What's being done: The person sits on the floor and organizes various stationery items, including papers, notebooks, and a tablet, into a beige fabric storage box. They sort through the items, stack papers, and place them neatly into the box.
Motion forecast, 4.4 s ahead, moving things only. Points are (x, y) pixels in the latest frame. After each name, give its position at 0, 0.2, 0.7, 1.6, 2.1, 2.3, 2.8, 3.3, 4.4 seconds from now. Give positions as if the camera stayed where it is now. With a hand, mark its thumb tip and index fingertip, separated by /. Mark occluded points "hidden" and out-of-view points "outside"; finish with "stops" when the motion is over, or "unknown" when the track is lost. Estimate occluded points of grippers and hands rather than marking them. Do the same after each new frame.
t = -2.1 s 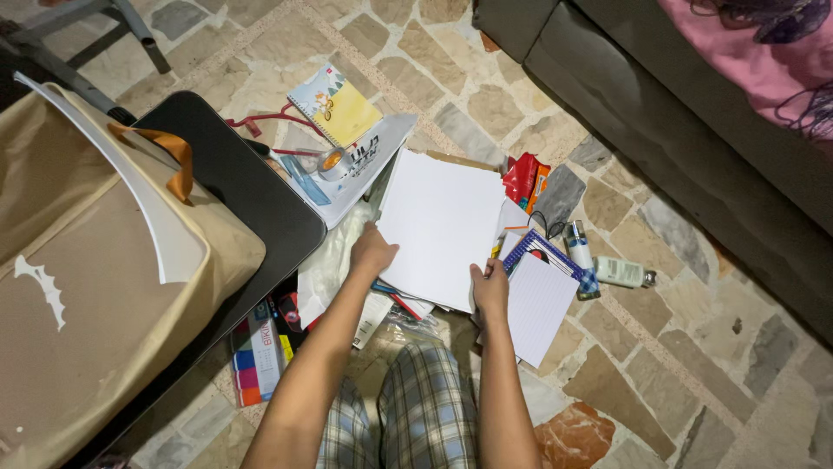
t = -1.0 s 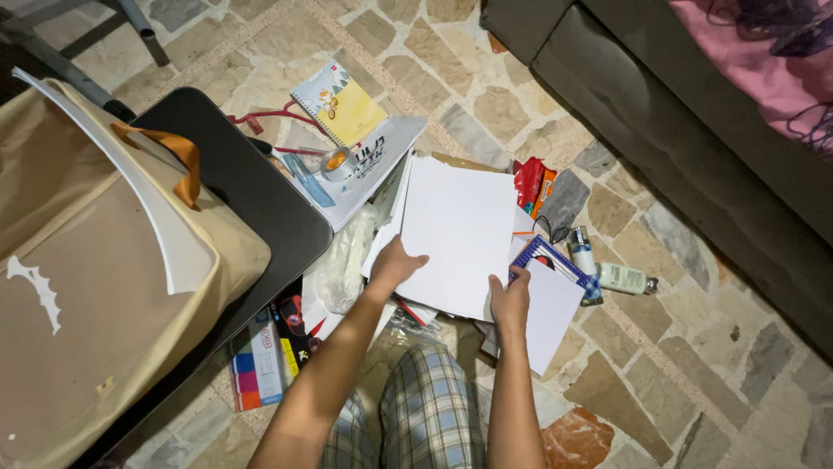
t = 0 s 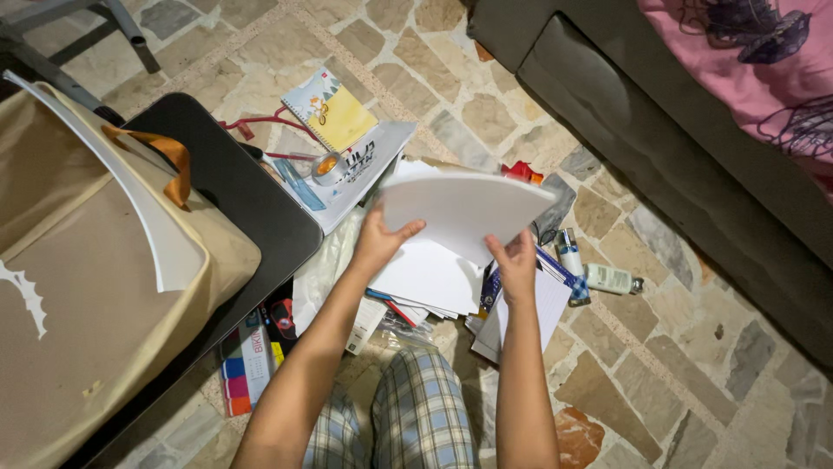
stack of white paper: (462, 215) (461, 208) (461, 224) (271, 234) (103, 216) (132, 210) (135, 192) (134, 172) (126, 188)
left hand: (418, 221)/(407, 199) (411, 216)/(404, 205) (415, 225)/(412, 211) (237, 309)/(251, 287) (146, 242)/(160, 223) (178, 217)/(192, 207) (186, 199)/(187, 195) (202, 189)/(187, 180) (385, 258)/(365, 237)
right hand: (489, 237)/(506, 215) (489, 226)/(497, 212) (493, 234)/(495, 229) (408, 294)/(405, 272) (41, 223)/(75, 205) (88, 215)/(109, 202) (141, 215)/(155, 205) (120, 215)/(119, 167) (467, 268)/(479, 252)

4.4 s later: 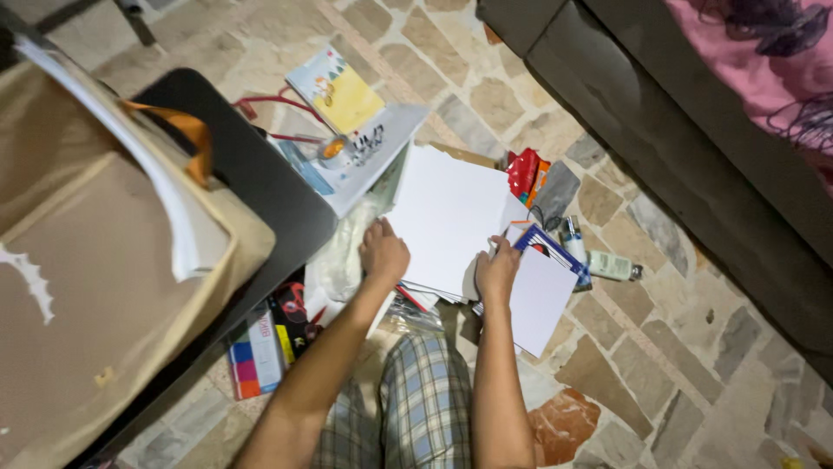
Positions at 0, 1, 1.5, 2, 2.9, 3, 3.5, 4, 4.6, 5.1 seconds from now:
stack of white paper: (446, 221) (456, 223) (461, 224) (475, 217) (467, 212) (472, 211) (141, 128) (155, 188) (178, 152) (177, 148)
left hand: (401, 240)/(380, 219) (419, 224)/(392, 200) (406, 235)/(404, 201) (446, 235)/(436, 202) (419, 214)/(405, 216) (414, 220)/(400, 221) (46, 255)/(80, 206) (190, 201)/(234, 190) (257, 170)/(281, 170) (188, 141)/(199, 137)
right hand: (485, 253)/(498, 238) (480, 268)/(494, 264) (479, 264)/(502, 258) (501, 252)/(517, 248) (496, 234)/(498, 231) (502, 237)/(504, 236) (289, 179)/(301, 128) (84, 166)/(84, 152) (171, 145)/(166, 130) (160, 171)/(160, 110)

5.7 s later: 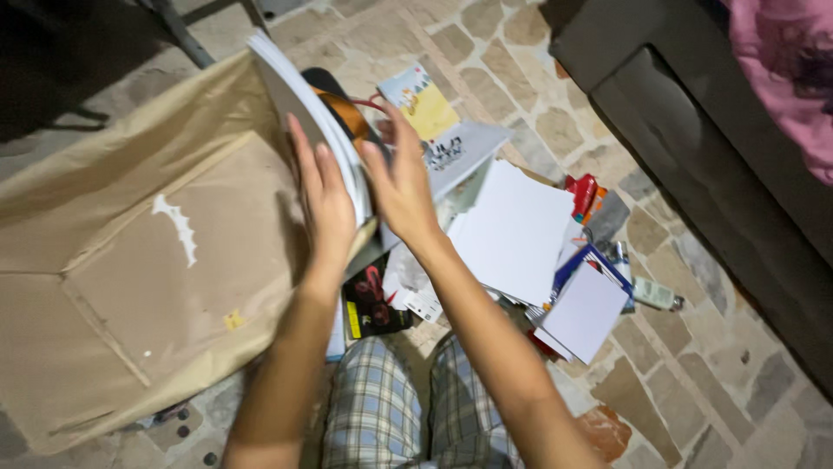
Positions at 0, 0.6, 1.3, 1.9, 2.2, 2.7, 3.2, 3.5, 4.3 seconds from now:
stack of white paper: (315, 130) (342, 136) (342, 136) (342, 136) (342, 136) (342, 136) (342, 136) (342, 136) hidden
stack of white paper: (512, 232) (512, 232) (537, 241) (539, 239) (542, 241) (607, 241) (586, 243) (565, 239) (317, 139)
left hand: (323, 151)/(295, 121) (478, 249)/(465, 232) (492, 255)/(475, 236) (496, 241)/(474, 216) (509, 244)/(495, 229) (555, 255)/(561, 226) (533, 244)/(527, 223) (513, 238)/(502, 229) (280, 164)/(285, 147)
right hand: (366, 148)/(390, 107) (551, 281)/(568, 272) (553, 281)/(556, 284) (547, 281)/(570, 273) (551, 284)/(565, 276) (588, 275)/(592, 263) (577, 270)/(584, 262) (568, 271)/(573, 265) (339, 135)/(344, 98)

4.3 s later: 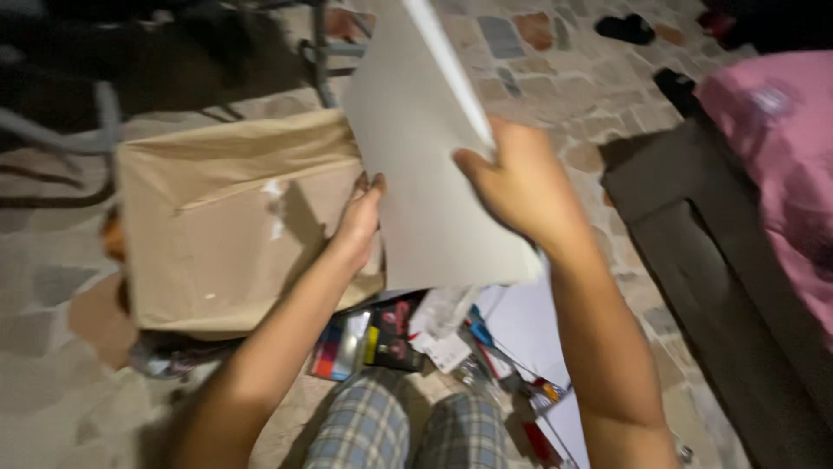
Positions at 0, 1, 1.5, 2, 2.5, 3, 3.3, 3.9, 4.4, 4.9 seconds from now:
stack of white paper: (429, 163) (398, 168) (390, 174) (397, 154) (435, 146) stops
thin bunch of white sheets: (527, 326) (527, 326) (527, 326) (527, 326) (527, 326) (527, 326) (527, 326) (546, 320) (559, 322) (571, 322)
left hand: (381, 177)/(383, 168) (393, 173)/(387, 175) (364, 175)/(380, 179) (396, 167)/(402, 156) (502, 157)/(477, 105) (504, 315)/(501, 313) (499, 295)/(497, 274) (498, 297)/(489, 287) (490, 296)/(485, 299) (523, 292)/(510, 272)
right hand: (461, 160)/(470, 138) (414, 141)/(430, 125) (381, 139)/(413, 110) (387, 147)/(416, 112) (485, 202)/(496, 192) (563, 321)/(584, 319) (551, 338)/(573, 337) (555, 360)/(571, 361) (571, 374)/(583, 379) (570, 373)/(574, 368)

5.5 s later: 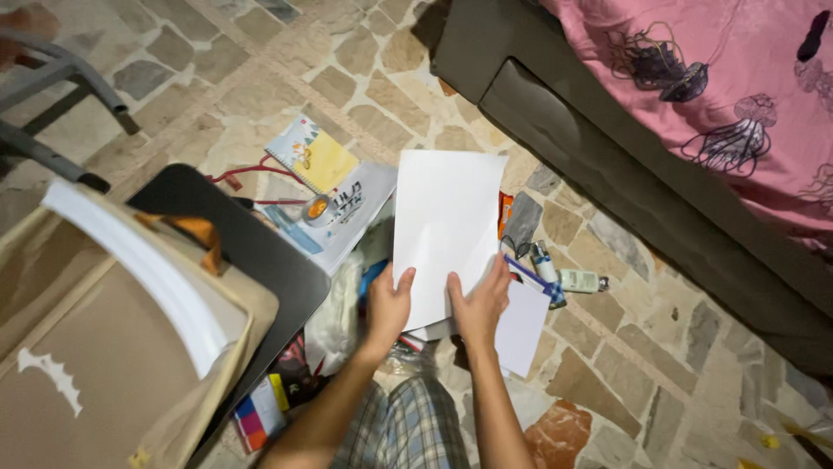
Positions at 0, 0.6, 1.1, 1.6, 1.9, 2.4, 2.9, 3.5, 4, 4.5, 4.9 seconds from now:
thin bunch of white sheets: (446, 237) (461, 317) (437, 301) (405, 296) (417, 329) (389, 326) (349, 320) (112, 307) (158, 244) (166, 223) (166, 233)
left hand: (412, 271)/(406, 263) (393, 372)/(410, 347) (377, 358)/(372, 336) (359, 350)/(370, 334) (358, 373)/(387, 354) (340, 365)/(378, 347) (275, 409)/(317, 368) (173, 336)/(151, 318) (181, 266)/(202, 233) (182, 243)/(165, 226) (181, 236)/(206, 207)
right hand: (455, 276)/(503, 255) (487, 291)/(502, 269) (472, 284)/(473, 263) (417, 380)/(463, 345) (415, 369)/(426, 329) (426, 359)/(432, 338) (423, 368)/(425, 327) (132, 331)/(24, 264) (142, 275)/(125, 253) (143, 268)/(151, 218) (119, 259)/(105, 203)

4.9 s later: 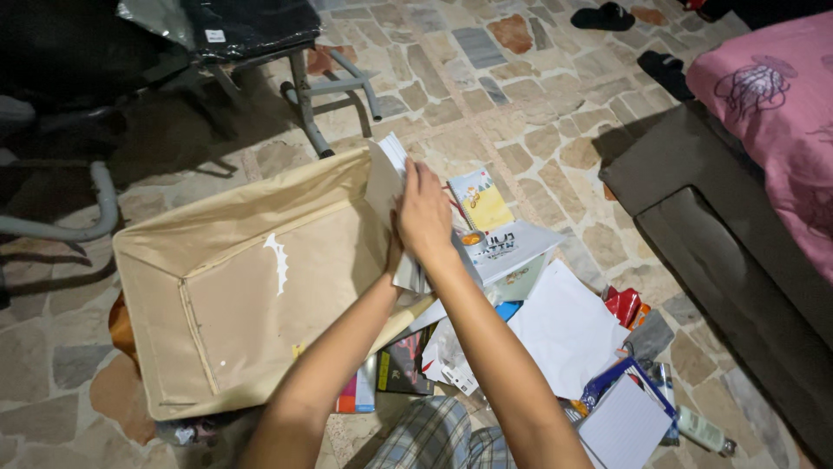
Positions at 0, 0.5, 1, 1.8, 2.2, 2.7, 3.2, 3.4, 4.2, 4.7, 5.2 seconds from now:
crumpled white sheets: (565, 328) (565, 328) (565, 328) (582, 325) (646, 375) (633, 342) (576, 338) (573, 331) (566, 345) (558, 351) (576, 341)
left hand: (403, 210)/(425, 199) (399, 211)/(429, 200) (419, 239)/(390, 212) (540, 340)/(534, 322) (533, 323)/(514, 307) (540, 329)/(521, 313) (542, 338)/(534, 329) (536, 343)/(532, 328) (524, 318)/(521, 317) (537, 316)/(518, 309) (551, 322)/(546, 306)
right hand: (397, 199)/(414, 161) (389, 207)/(410, 168) (446, 218)/(470, 187) (596, 367)/(601, 370) (667, 417)/(675, 417) (649, 391)/(651, 384) (595, 373)/(597, 373) (587, 368)/(591, 367) (592, 383)/(599, 376) (591, 386)/(592, 381) (601, 369)/(599, 368)

